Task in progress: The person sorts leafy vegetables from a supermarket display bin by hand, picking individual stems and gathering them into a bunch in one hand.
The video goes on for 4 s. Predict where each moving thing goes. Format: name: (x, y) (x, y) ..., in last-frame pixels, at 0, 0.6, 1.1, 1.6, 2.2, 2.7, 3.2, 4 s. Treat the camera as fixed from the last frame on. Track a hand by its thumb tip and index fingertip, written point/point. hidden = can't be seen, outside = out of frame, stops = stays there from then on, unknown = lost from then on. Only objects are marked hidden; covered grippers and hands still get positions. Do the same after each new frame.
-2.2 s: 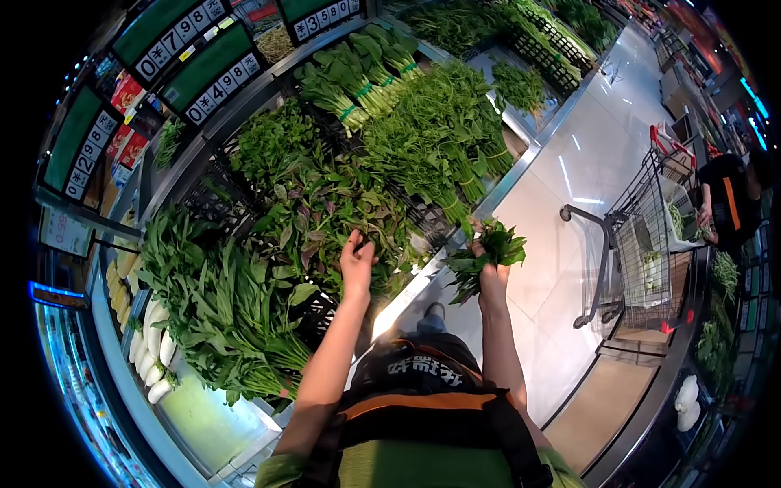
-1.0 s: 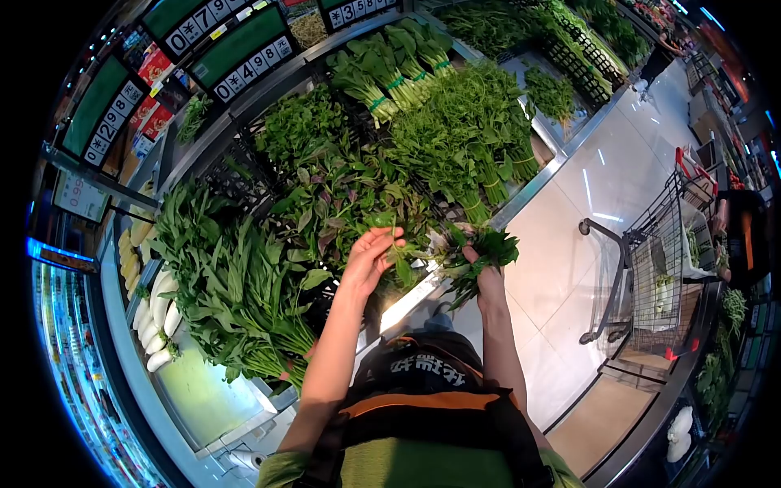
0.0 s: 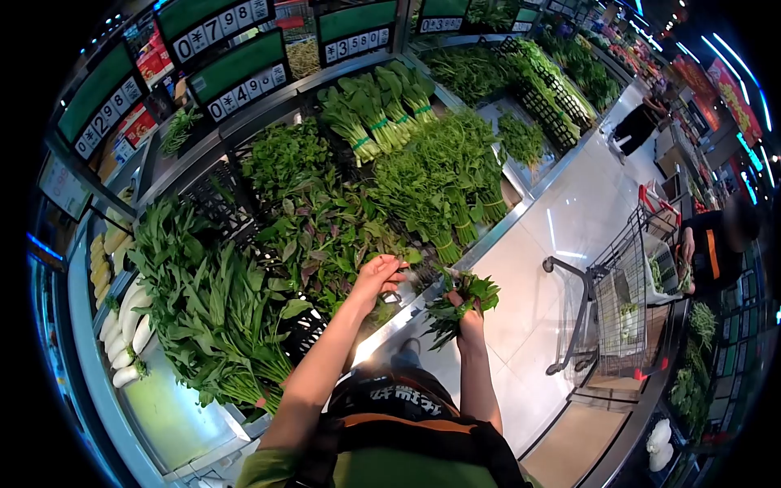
bunch of leafy greens: (464, 303) (400, 294) (409, 297) (441, 272) (447, 271) (437, 274) (431, 277) (437, 283)
small leafy sprig: (409, 261) (361, 277) hidden hidden hidden hidden hidden hidden
left hand: (395, 261)/(397, 262) (354, 295)/(352, 287) (319, 287)/(312, 268) (329, 229)/(316, 204) (315, 257)/(312, 225) (387, 281)/(392, 269) (320, 296)/(306, 277) (348, 251)/(340, 230)
right hand: (453, 293)/(455, 287) (383, 289)/(386, 279) (391, 289)/(400, 277) (427, 261)/(433, 252) (434, 262)/(440, 248) (425, 265)/(431, 251) (418, 271)/(425, 257) (425, 274)/(428, 264)

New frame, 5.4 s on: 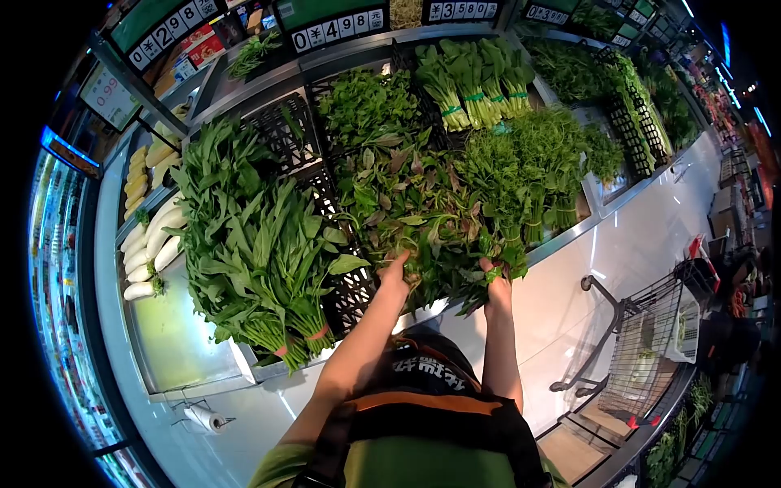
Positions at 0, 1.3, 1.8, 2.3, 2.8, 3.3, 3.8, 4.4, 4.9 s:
bunch of leafy greens: (489, 270) (508, 273) (504, 275) (502, 273) (479, 272) (460, 277) (504, 284) (500, 282) (505, 288)
thin leafy stem: hidden hidden (408, 231) (405, 240) (392, 249) (428, 261) hidden hidden hidden
left hand: (408, 252)/(394, 256) (408, 252)/(413, 245) (398, 256)/(407, 239) (406, 246)/(410, 246) (391, 247)/(401, 248) (420, 266)/(420, 257) (414, 237)/(405, 223) (425, 247)/(438, 239) (408, 229)/(403, 223)
right hand: (482, 262)/(486, 253) (502, 258)/(508, 249) (497, 261)/(503, 250) (495, 259)/(500, 248) (473, 257)/(468, 253) (443, 271)/(443, 260) (496, 268)/(501, 260) (493, 267)/(498, 257) (499, 272)/(504, 262)

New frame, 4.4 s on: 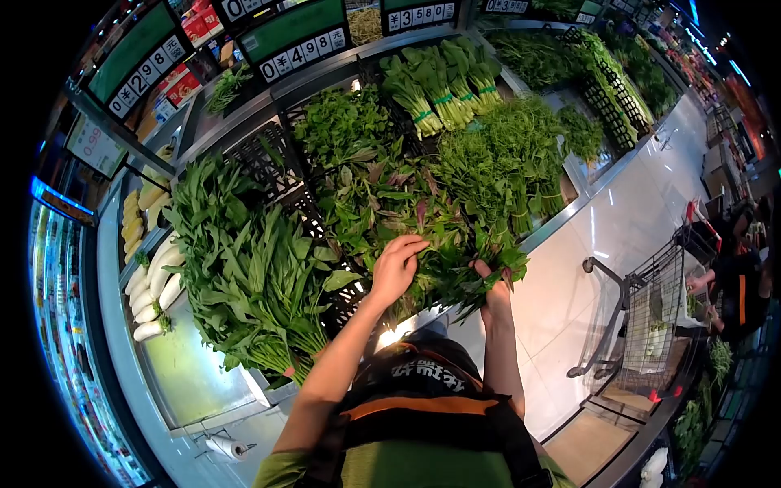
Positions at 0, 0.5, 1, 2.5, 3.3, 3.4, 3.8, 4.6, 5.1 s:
bunch of leafy greens: (488, 276) (493, 281) (489, 278) (450, 271) (474, 274) (475, 270) (482, 273) (476, 271) (475, 272)
left hand: (410, 253)/(421, 243) (393, 238)/(388, 233) (358, 193)/(335, 190) (426, 295)/(433, 267) (369, 196)/(327, 196) (371, 193)/(332, 196) (380, 189)/(367, 173) (379, 193)/(379, 188) (386, 179)/(383, 182)
right hand: (478, 262)/(483, 252) (485, 266)/(490, 256) (484, 265)/(487, 259) (436, 260)/(437, 252) (465, 261)/(476, 246) (466, 261)/(475, 247) (475, 261)/(482, 249) (462, 261)/(465, 251) (460, 261)/(459, 255)

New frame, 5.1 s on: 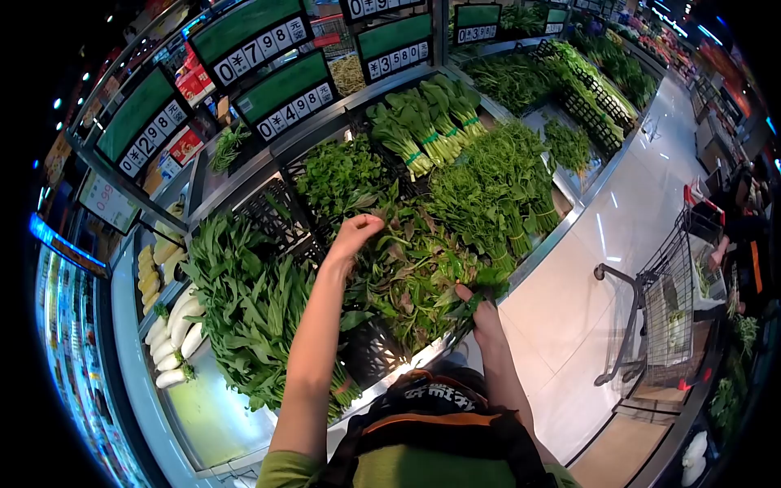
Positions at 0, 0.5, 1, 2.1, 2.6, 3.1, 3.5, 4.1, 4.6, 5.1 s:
bunch of leafy greens: (476, 296) (452, 299) (441, 309) (473, 297) (464, 296) (448, 300) (439, 304) (439, 311) (443, 308) (444, 295)
long pale leafy stem: (390, 240) (410, 256) (412, 283) hidden hidden hidden hidden hidden hidden hidden
broad-leaved green sprig: hidden hidden hidden (399, 266) (393, 262) (394, 262) (412, 274) (421, 291) (416, 292) hidden
left hand: (383, 222)/(381, 225) (400, 258)/(399, 255) (410, 306)/(412, 300) (397, 264)/(391, 261) (372, 254)/(369, 250) (394, 278)/(391, 273) (403, 292)/(401, 287) (421, 323)/(423, 319) (421, 300)/(421, 299) (406, 292)/(405, 290)
right hand: (459, 288)/(459, 283) (437, 283)/(437, 278) (427, 305)/(422, 300) (466, 287)/(463, 283) (451, 288)/(451, 282) (432, 291)/(432, 283) (426, 296)/(422, 293) (434, 298)/(426, 297) (437, 322)/(432, 304) (439, 302)/(437, 288)

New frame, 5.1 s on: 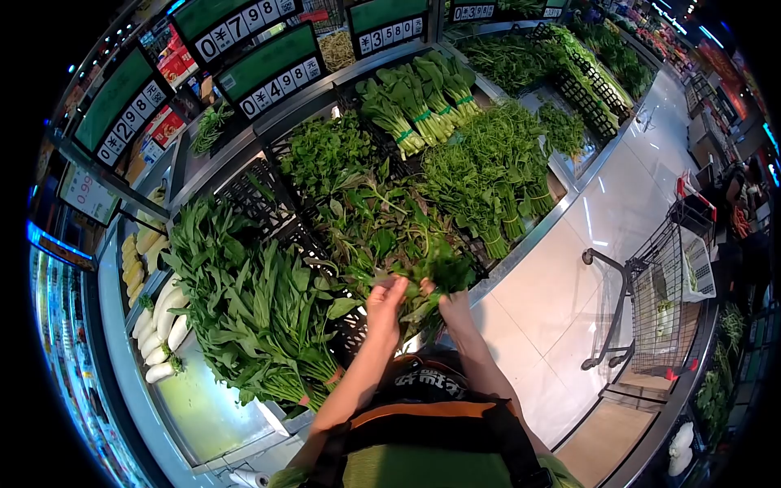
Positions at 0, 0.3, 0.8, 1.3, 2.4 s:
bunch of leafy greens: (439, 282) (481, 281) (503, 287) (505, 288) (478, 283)
left hand: (399, 280)/(398, 278) (358, 251)/(343, 242) (354, 210)/(320, 225) (351, 216)/(321, 230) (440, 285)/(424, 242)
right hand: (433, 290)/(432, 275) (480, 272)/(475, 260) (541, 274)/(518, 279) (538, 281)/(516, 284) (491, 271)/(484, 264)

